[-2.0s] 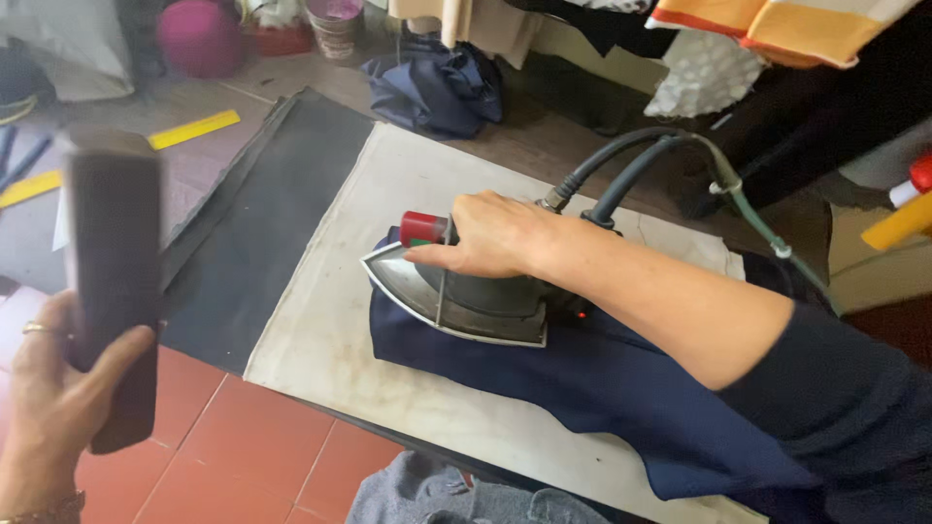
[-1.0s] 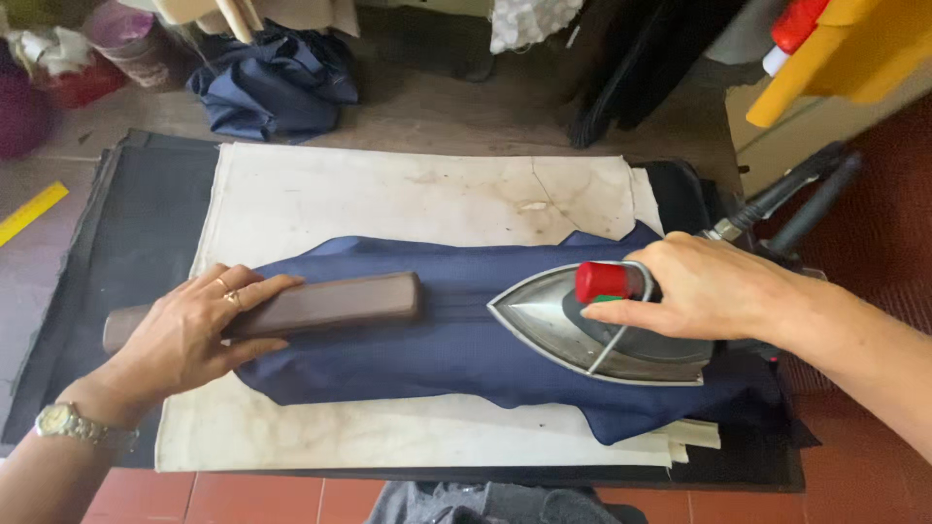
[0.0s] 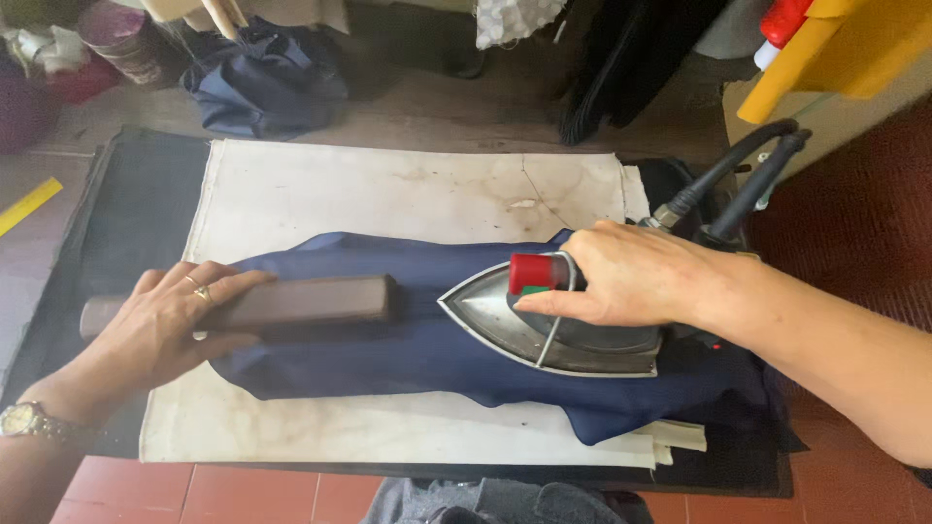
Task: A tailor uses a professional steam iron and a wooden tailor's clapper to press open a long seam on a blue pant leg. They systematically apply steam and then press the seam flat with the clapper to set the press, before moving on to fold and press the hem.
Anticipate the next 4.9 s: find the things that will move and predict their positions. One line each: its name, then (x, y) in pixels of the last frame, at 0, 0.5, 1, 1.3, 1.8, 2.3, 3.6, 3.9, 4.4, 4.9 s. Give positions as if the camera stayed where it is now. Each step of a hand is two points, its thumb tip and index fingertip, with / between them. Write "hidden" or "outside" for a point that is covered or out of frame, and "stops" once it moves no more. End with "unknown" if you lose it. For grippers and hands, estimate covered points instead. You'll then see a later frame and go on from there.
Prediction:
steam iron with red knob: (568, 313) (689, 327) (748, 335) (777, 338) (882, 336) (778, 200) (509, 165) stops
dark wooden tailor's clapper: (240, 306) (266, 302) (351, 308) (439, 302) (500, 297) (618, 306) (553, 246) (634, 301) (507, 312) (376, 299)
left hand: (252, 340)/(269, 277) (288, 340)/(298, 272) (367, 341)/(378, 280) (452, 330)/(457, 267) (513, 329)/(522, 264) (631, 337)/(643, 274) (573, 294)/(559, 222) (670, 339)/(693, 268) (531, 342)/(548, 270) (403, 333)/(414, 258)
right hand: (518, 306)/(602, 294) (645, 311)/(745, 295) (719, 316)/(824, 302) (749, 312)/(854, 300) (872, 298)/outside (754, 180)/(810, 183) (706, 155)/(695, 151) (780, 186)/(760, 187) (816, 232)/(792, 236) (691, 229)/(672, 233)

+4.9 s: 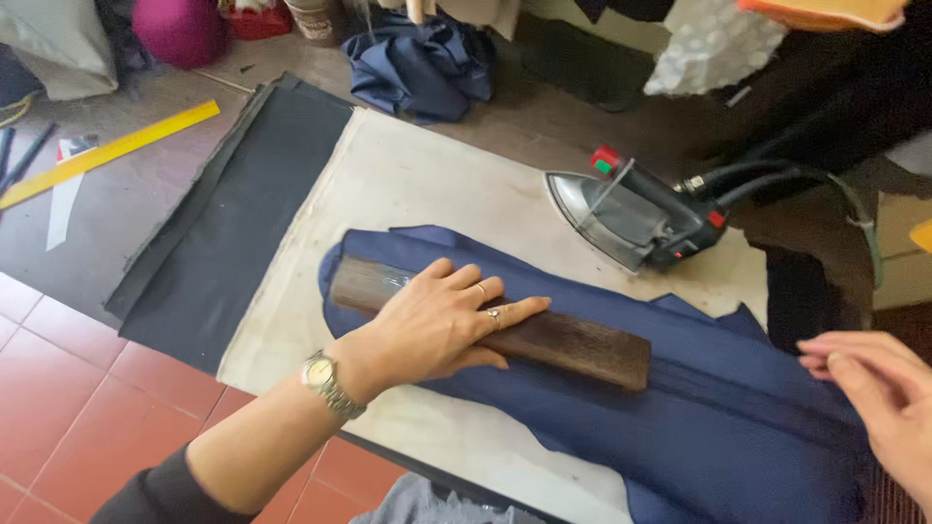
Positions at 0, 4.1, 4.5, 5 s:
dark wooden tailor's clapper: (489, 323) (195, 221) (176, 248) (176, 248)
blue pant leg: (582, 378) hidden outside outside
left hand: (504, 365)/(542, 297) (223, 238)/(204, 184) outside (382, 491)/(404, 464)

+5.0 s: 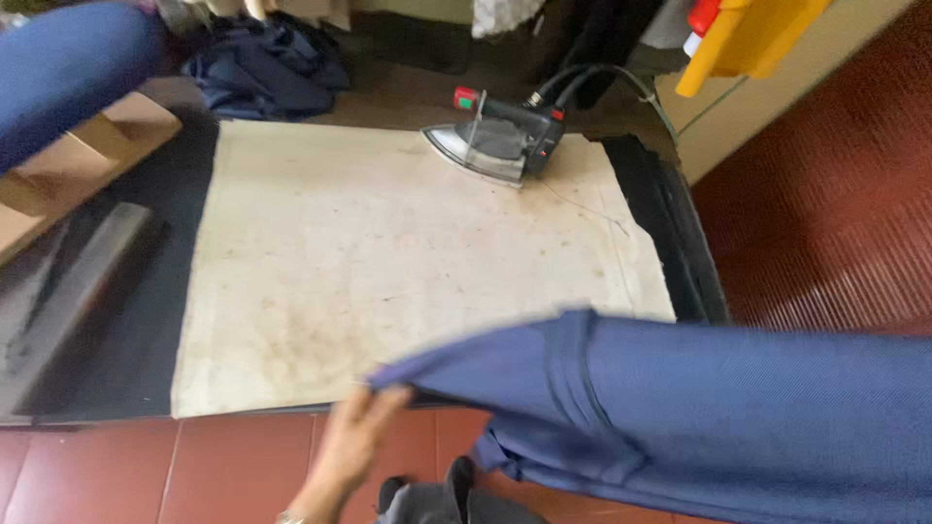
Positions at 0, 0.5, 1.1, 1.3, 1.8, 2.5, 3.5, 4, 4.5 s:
blue pant leg: (684, 408) (440, 211) (443, 263) (439, 280) (438, 284) (435, 305) (427, 286) (433, 312) (389, 262)
left hand: (404, 389)/(412, 366) (73, 100)/(89, 130) (277, 188)/(269, 201) (296, 232)/(290, 243) (284, 272)/(274, 286) (303, 276)/(287, 294) (282, 461)/(240, 438) (197, 504)/(195, 488) unknown

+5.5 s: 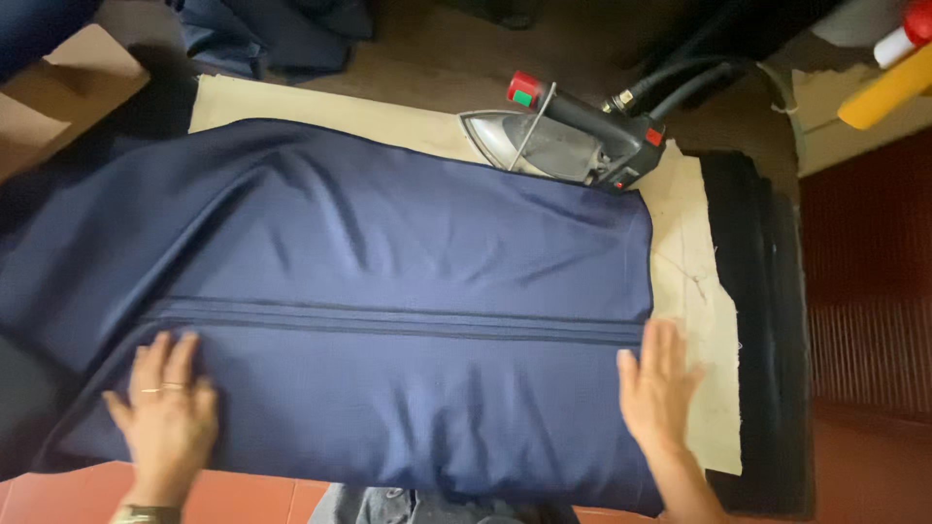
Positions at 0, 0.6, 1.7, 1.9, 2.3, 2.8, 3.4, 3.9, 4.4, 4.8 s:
steam iron with red knob: (565, 141) (565, 141) (571, 275) (577, 349) (573, 348) (530, 346) (391, 341) (382, 343) (317, 347) (368, 349)
dark wooden tailor's clapper: hidden hidden hidden hidden hidden hidden hidden hidden (33, 294) outside
blue pant leg: (364, 313) (365, 314) (347, 315) (348, 313) (351, 312) (349, 312) (339, 319) (350, 302) (381, 305) (381, 305)
left hand: (210, 388)/(198, 338) (354, 246)/(349, 205) (127, 424)/(120, 433) (123, 426)/(116, 437) (31, 426)/outside outside (13, 357)/(1, 347) outside (36, 333)/outside outside
right hand: (619, 349)/(644, 317) (675, 190)/(673, 181) (582, 266)/(583, 232) (570, 353)/(606, 356) (563, 361)/(601, 354) (519, 361)/(558, 348) (360, 350)/(420, 343) (355, 350)/(404, 335) (288, 349)/(350, 336) (333, 350)/(400, 344)

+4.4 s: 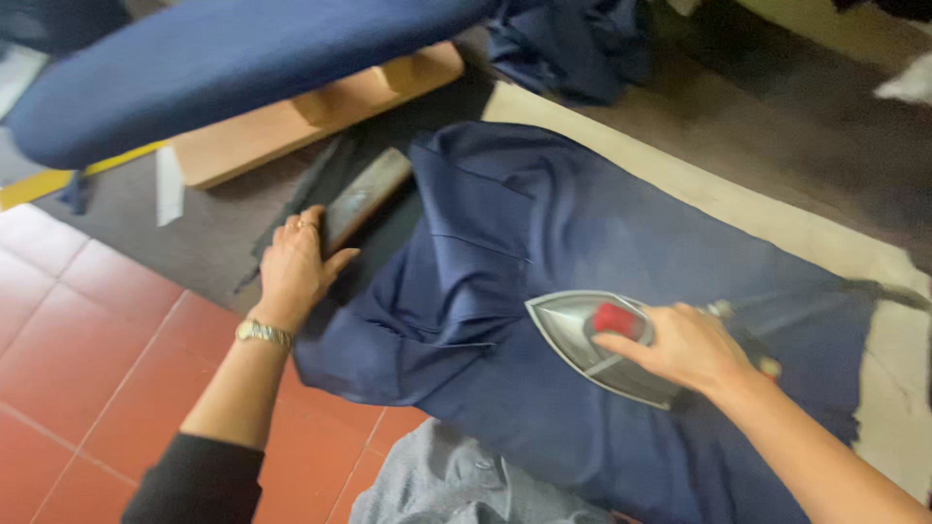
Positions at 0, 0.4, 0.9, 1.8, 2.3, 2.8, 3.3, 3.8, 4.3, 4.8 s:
steam iron with red knob: (619, 346) (661, 363) (675, 364) (904, 467) outside outside (857, 209) (820, 175) (813, 168) (813, 168)
dark wooden tailor's clapper: (338, 221) (215, 267) (476, 259) (692, 366) (740, 385) (767, 401) (783, 406) (776, 403) (780, 433) (780, 388)
left hand: (351, 255)/(318, 217) (203, 248)/(232, 256) (457, 328)/(433, 270) (664, 389)/(680, 347) (701, 404)/(728, 365) (742, 419)/(782, 382) (774, 432)/(797, 390) (766, 429)/(780, 389) (745, 448)/(796, 413) (751, 406)/(777, 365)
right hand: (599, 340)/(634, 346) (631, 353)/(695, 369) (666, 363)/(703, 372) (923, 473)/outside outside outside (887, 154)/(893, 177) (863, 143)/(878, 126) outside outside

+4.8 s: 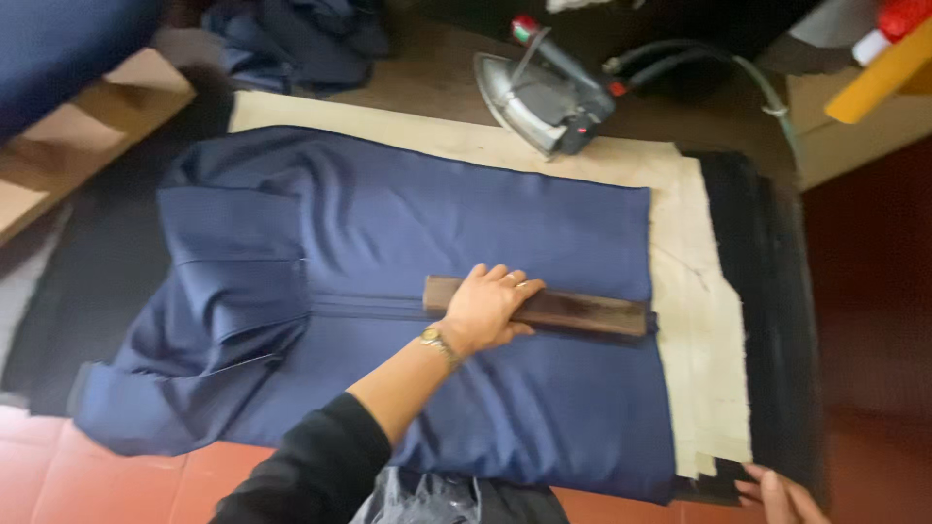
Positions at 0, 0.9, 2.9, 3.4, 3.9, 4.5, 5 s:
dark wooden tailor's clapper: (536, 307) (38, 284) (53, 242) stops
blue pant leg: (393, 306) (425, 311) outside (499, 501) (466, 408) (438, 326) (429, 339)
left hand: (527, 331)/(537, 286) (34, 306)/outside outside (228, 514)/(243, 505) unknown
right hand: (768, 471)/(742, 469) (664, 446)/(689, 446) unknown

